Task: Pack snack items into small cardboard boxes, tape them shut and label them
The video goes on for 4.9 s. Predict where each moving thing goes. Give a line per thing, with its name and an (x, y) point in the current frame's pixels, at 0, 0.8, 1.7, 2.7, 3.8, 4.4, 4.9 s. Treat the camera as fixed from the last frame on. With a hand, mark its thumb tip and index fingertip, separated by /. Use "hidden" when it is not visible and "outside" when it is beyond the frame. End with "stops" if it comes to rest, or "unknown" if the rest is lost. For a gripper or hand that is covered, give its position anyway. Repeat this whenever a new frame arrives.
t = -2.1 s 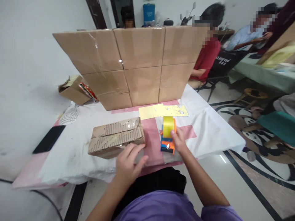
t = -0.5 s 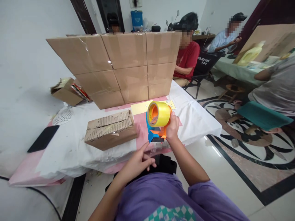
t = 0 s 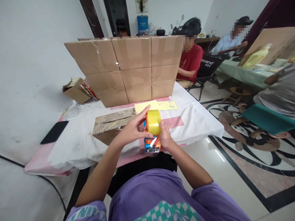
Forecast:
orange and blue tape dispenser with yellow tape roll: (153, 130) (157, 115) (155, 115) (157, 113) stops
small cardboard box with printed flaps: (113, 125) (113, 125) (113, 125) (113, 125) (113, 125) (118, 124) (119, 124)
left hand: (154, 135)/(150, 106) (148, 147)/(147, 148) (149, 145)/(147, 146) (103, 140)/(104, 143) (93, 150)/(89, 145) (106, 135)/(105, 128) (109, 138)/(105, 131)
right hand: (162, 120)/(149, 127) (165, 106)/(156, 112) (159, 106)/(154, 110) (158, 101)/(158, 107) (94, 118)/(101, 118) (106, 116)/(108, 118) (123, 106)/(124, 102)

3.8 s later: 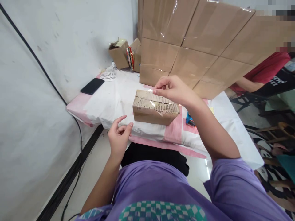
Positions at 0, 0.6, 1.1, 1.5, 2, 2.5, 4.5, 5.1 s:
small cardboard box with printed flaps: (156, 108) (156, 107) (155, 107) (156, 105) (256, 96) (233, 98) stops
small cardboard box with tape-covered flaps: (119, 54) (119, 54) (119, 54) (119, 54) (119, 54) (119, 54) (134, 98) (160, 126)
left hand: (133, 122)/(127, 115) (143, 113)/(143, 105) (143, 116)/(140, 108) (140, 118)/(136, 106) (150, 122)/(147, 113) (148, 114)/(142, 114) (130, 98)/(127, 97) (144, 122)/(159, 115)
right hand: (151, 92)/(155, 95) (148, 94)/(149, 96) (168, 91)/(169, 87) (172, 126)/(181, 104) (244, 108)/(279, 106) (223, 108)/(236, 105) (227, 106)/(223, 104) (177, 119)/(186, 100)

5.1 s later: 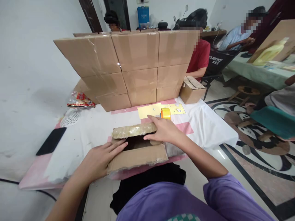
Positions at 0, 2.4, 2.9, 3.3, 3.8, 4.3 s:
small cardboard box with tape-covered flaps: (137, 149) hidden hidden hidden (139, 133) (134, 131)
right hand: (143, 139)/(146, 115) (180, 112)/(179, 111) (181, 111)/(178, 110) (177, 111)/(175, 111) (162, 128)/(160, 121) (158, 126)/(155, 124)

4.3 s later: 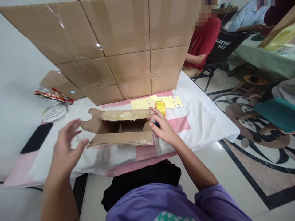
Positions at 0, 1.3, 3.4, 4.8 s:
orange and blue tape dispenser with yellow tape roll: (160, 110) (160, 110) (160, 122) (182, 122)
small cardboard box with tape-covered flaps: (122, 128) (129, 124) (125, 123) (125, 123)
left hand: (92, 137)/(80, 117) (103, 130)/(110, 114) unknown
right hand: (149, 123)/(146, 120) (149, 109)/(150, 96) (168, 116)/(163, 118) (192, 108)/(186, 115)

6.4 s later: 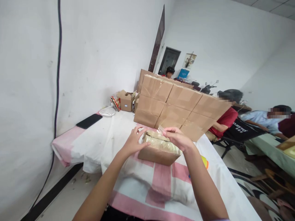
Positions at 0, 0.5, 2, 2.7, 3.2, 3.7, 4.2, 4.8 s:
small cardboard box with tape-covered flaps: (159, 148) (157, 150) (156, 151) (156, 150) (152, 150) (151, 149) (153, 149) (154, 149)
left hand: (148, 143)/(147, 131) (145, 142)/(146, 130) (145, 146)/(143, 139) (142, 145)/(141, 139) (145, 147)/(142, 137) (144, 147)/(139, 137) (145, 147)/(141, 137) (145, 147)/(142, 138)
right hand: (161, 133)/(161, 134) (149, 131)/(151, 135) (146, 134)/(148, 138) (150, 133)/(156, 134) (149, 134)/(153, 136) (147, 134)/(151, 135) (151, 132)/(151, 135) (161, 136)/(158, 135)

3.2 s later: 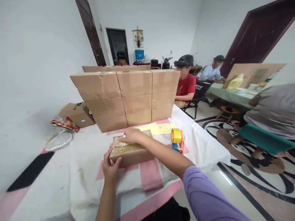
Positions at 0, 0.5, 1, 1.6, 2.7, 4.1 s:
small cardboard box with tape-covered flaps: (132, 150) (132, 150) (133, 149) (134, 149) (127, 149) (179, 110)
left hand: (120, 156)/(112, 148) (119, 156)/(111, 149) (119, 156)/(112, 148) (119, 156)/(113, 148) (112, 159)/(103, 151) (91, 138)/(89, 138)
right hand: (117, 141)/(125, 138) (114, 142)/(123, 138) (119, 137)/(123, 138) (129, 137)/(127, 136) (147, 159)/(150, 136) (181, 131)/(181, 129)

